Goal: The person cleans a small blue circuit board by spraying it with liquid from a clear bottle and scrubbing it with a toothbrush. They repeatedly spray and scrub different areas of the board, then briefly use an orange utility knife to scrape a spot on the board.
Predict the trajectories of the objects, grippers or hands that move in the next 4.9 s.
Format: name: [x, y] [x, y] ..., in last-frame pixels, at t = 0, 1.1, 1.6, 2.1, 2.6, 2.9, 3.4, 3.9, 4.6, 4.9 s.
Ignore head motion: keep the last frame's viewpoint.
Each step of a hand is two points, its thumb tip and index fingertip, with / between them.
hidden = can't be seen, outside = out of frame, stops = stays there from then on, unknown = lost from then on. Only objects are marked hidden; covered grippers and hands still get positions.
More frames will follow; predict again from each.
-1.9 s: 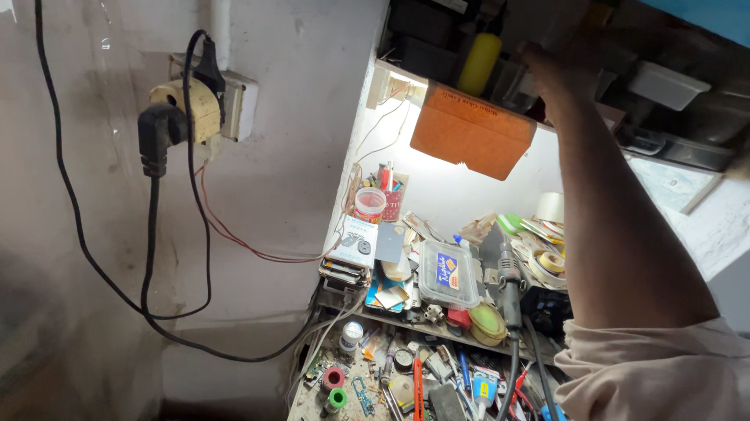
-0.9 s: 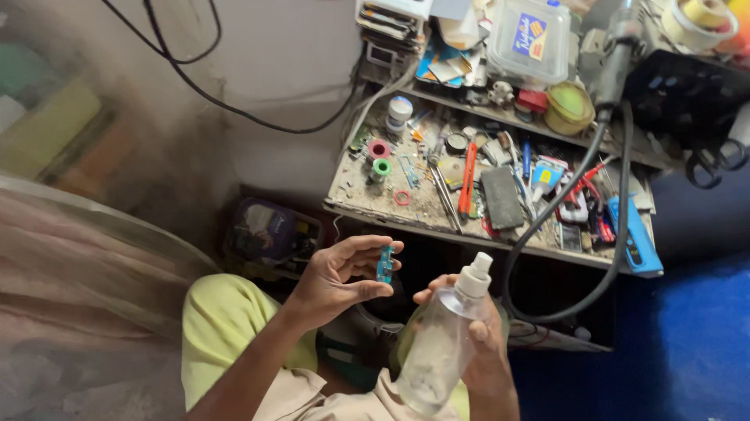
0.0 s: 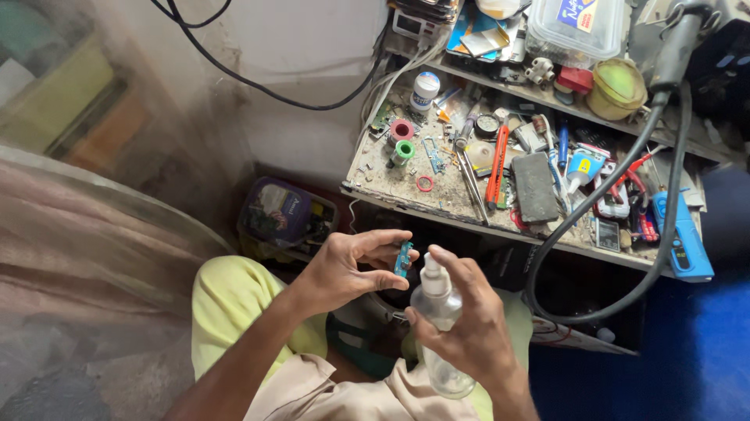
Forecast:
small blue circuit board: [403, 260] [397, 262] [394, 259] [390, 253] [365, 239] [364, 245] [362, 247] [371, 250] [382, 255] [377, 262]
clear spray bottle: [441, 325] [429, 324] [427, 324] [435, 337] [458, 341] [500, 138] [466, 100] [455, 98] stops
white and blue toothbrush: [553, 161] [553, 161] [553, 161] [553, 161] [553, 161] [553, 161] [553, 161] [548, 163] [418, 259] [405, 270]
left hand: [401, 285]/[409, 233] [393, 288]/[402, 235] [390, 285]/[401, 235] [386, 275]/[394, 230] [363, 263]/[368, 217] [362, 268]/[366, 221] [360, 272]/[365, 224] [366, 272]/[372, 226] [380, 273]/[386, 227] [374, 278]/[386, 236]
right hand: [412, 314]/[435, 247] [399, 311]/[416, 248] [397, 313]/[415, 248] [414, 332]/[443, 263] [454, 356]/[455, 293] [457, 166]/[506, 121] [422, 121]/[477, 83] [545, 166]/[558, 164] [436, 282]/[429, 255] [425, 299]/[415, 270]

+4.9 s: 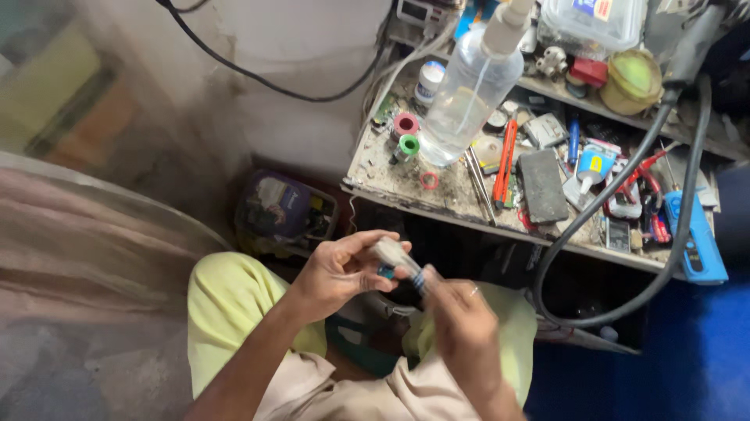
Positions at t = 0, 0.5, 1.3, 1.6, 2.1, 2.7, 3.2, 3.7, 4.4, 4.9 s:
white and blue toothbrush: [416, 276] [397, 304] [399, 305] [405, 303] [430, 274] [411, 293] [426, 275] [422, 271] [423, 278] [416, 283]
right hand: [437, 305]/[427, 276] [430, 308]/[420, 277] [433, 315]/[431, 291] [435, 317]/[427, 288] [430, 311]/[424, 278] [431, 316]/[424, 291] [439, 314]/[430, 282] [431, 311]/[422, 281] [437, 313]/[427, 286] [435, 312]/[427, 286]

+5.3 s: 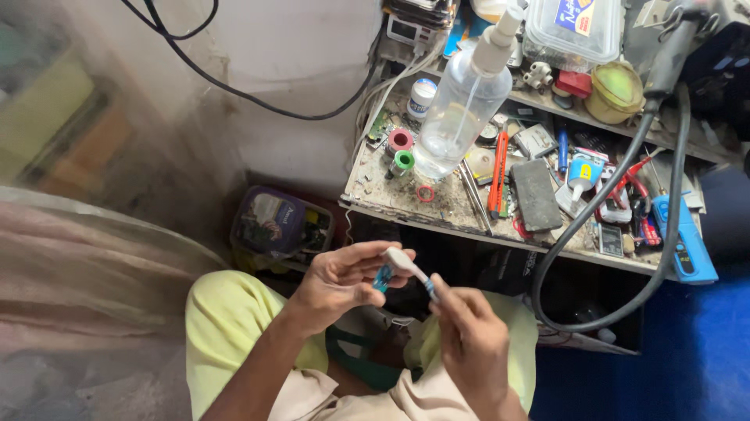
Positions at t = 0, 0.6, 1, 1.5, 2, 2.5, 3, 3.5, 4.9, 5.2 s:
small blue circuit board: [383, 275] [385, 271] [387, 273] [395, 272] [381, 281] [381, 291] stops
white and blue toothbrush: [425, 282] [411, 301] [431, 285] [439, 289] [455, 312] [442, 324] [419, 301] [414, 307] [430, 311] [432, 312]
left hand: [377, 297]/[393, 243] [379, 296]/[393, 244] [381, 294]/[395, 244] [387, 287]/[404, 243] [368, 297]/[392, 257] [373, 314]/[390, 268] [374, 316]/[387, 268] [373, 315]/[385, 266] [384, 317]/[382, 270] [384, 319]/[383, 271]
right hand: [433, 318]/[426, 288] [438, 323]/[429, 294] [438, 324]/[430, 296] [444, 327]/[438, 297] [457, 343]/[460, 319] [438, 352]/[442, 328] [425, 335]/[417, 307] [429, 344]/[419, 315] [430, 339]/[424, 318] [433, 339]/[427, 318]

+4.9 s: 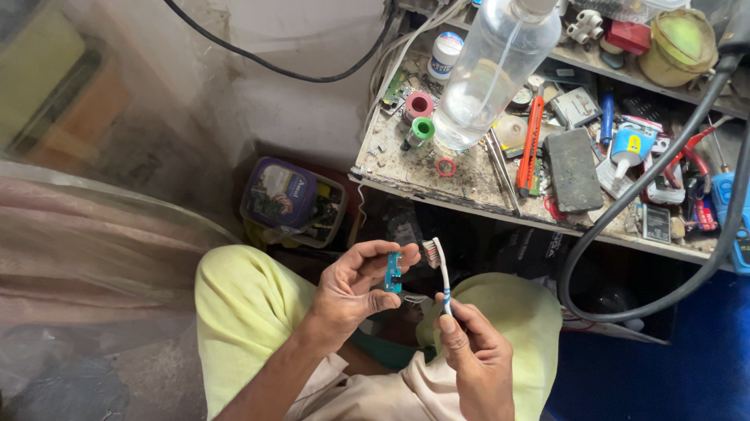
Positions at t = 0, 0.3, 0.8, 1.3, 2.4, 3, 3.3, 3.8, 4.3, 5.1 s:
small blue circuit board: [394, 272] [394, 274] [395, 275] [394, 275] [378, 257] [382, 263] [406, 278] [406, 272] [366, 253] [377, 233]
clear spray bottle: [498, 64] [498, 64] [498, 64] [498, 64] [498, 64] [498, 64] [498, 64] [498, 64] [498, 64] [485, 329]
white and blue toothbrush: [446, 292] [449, 293] [452, 292] [451, 293] [410, 305] [475, 276] [433, 265] [441, 254] outside [606, 280]
left hand: [395, 300]/[396, 248] [395, 302]/[396, 249] [394, 303]/[397, 252] [392, 301]/[398, 249] [379, 292]/[387, 239] [390, 294]/[391, 237] [412, 310]/[411, 250] [403, 304]/[411, 240] [358, 280]/[362, 207] [354, 250]/[386, 208]
right hand: [445, 322]/[440, 299] [449, 322]/[443, 299] [450, 322]/[446, 300] [449, 322]/[444, 299] [428, 328]/[424, 299] [464, 310]/[457, 288] [423, 289]/[418, 290] [425, 284]/[414, 291] [554, 51]/outside [542, 285]/[574, 215]

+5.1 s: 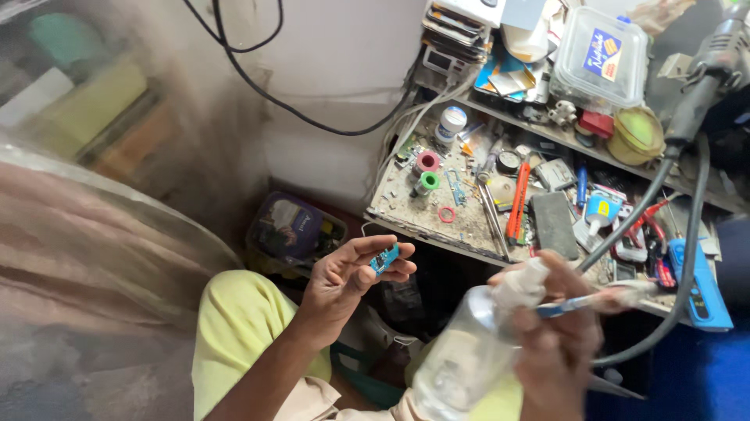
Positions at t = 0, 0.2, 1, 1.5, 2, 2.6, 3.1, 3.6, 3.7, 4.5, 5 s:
clear spray bottle: [472, 347] [436, 340] [415, 340] [417, 330] [511, 170] [505, 149] [491, 128] [496, 132] stops
white and blue toothbrush: [568, 306] [488, 297] [434, 274] [454, 268] [603, 124] [607, 103] [554, 74] [449, 260] [423, 281] [390, 304] [401, 298]
right hand: [519, 309]/[543, 255] [453, 310]/[471, 266] [414, 292]/[420, 251] [427, 281]/[434, 247] [548, 134]/[595, 104] [549, 125]/[600, 75] [508, 101]/[572, 44] [455, 279]/[451, 260] [424, 303]/[429, 267] [409, 317]/[406, 282] [419, 312]/[414, 284]

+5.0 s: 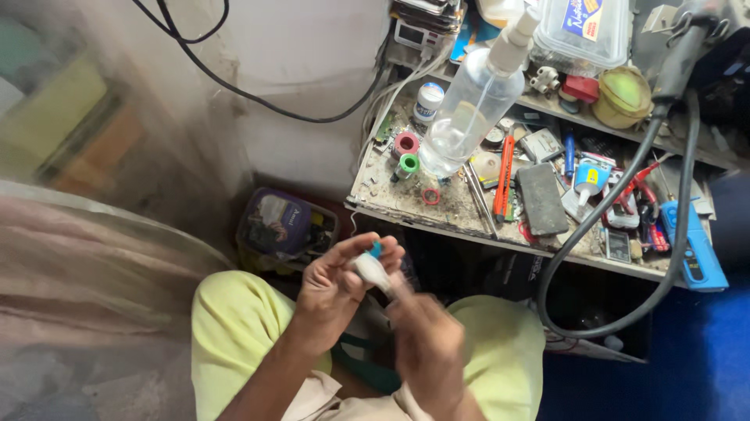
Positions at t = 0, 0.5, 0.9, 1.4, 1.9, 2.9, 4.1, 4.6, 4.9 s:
small blue circuit board: [371, 255] [366, 273] [371, 262] [370, 261] [371, 264] [370, 262] [368, 269] [361, 256] [369, 265]
white and blue toothbrush: [390, 290] [401, 281] [384, 302] [380, 305] [382, 302] [383, 299] [399, 276] [435, 288] [407, 269]
right hand: [410, 303]/[402, 274] [407, 303]/[404, 268] [409, 312]/[398, 277] [402, 313]/[396, 283] [408, 317]/[395, 281] [401, 319]/[393, 280] [401, 309]/[401, 273] [425, 319]/[428, 281] [406, 306]/[401, 270]

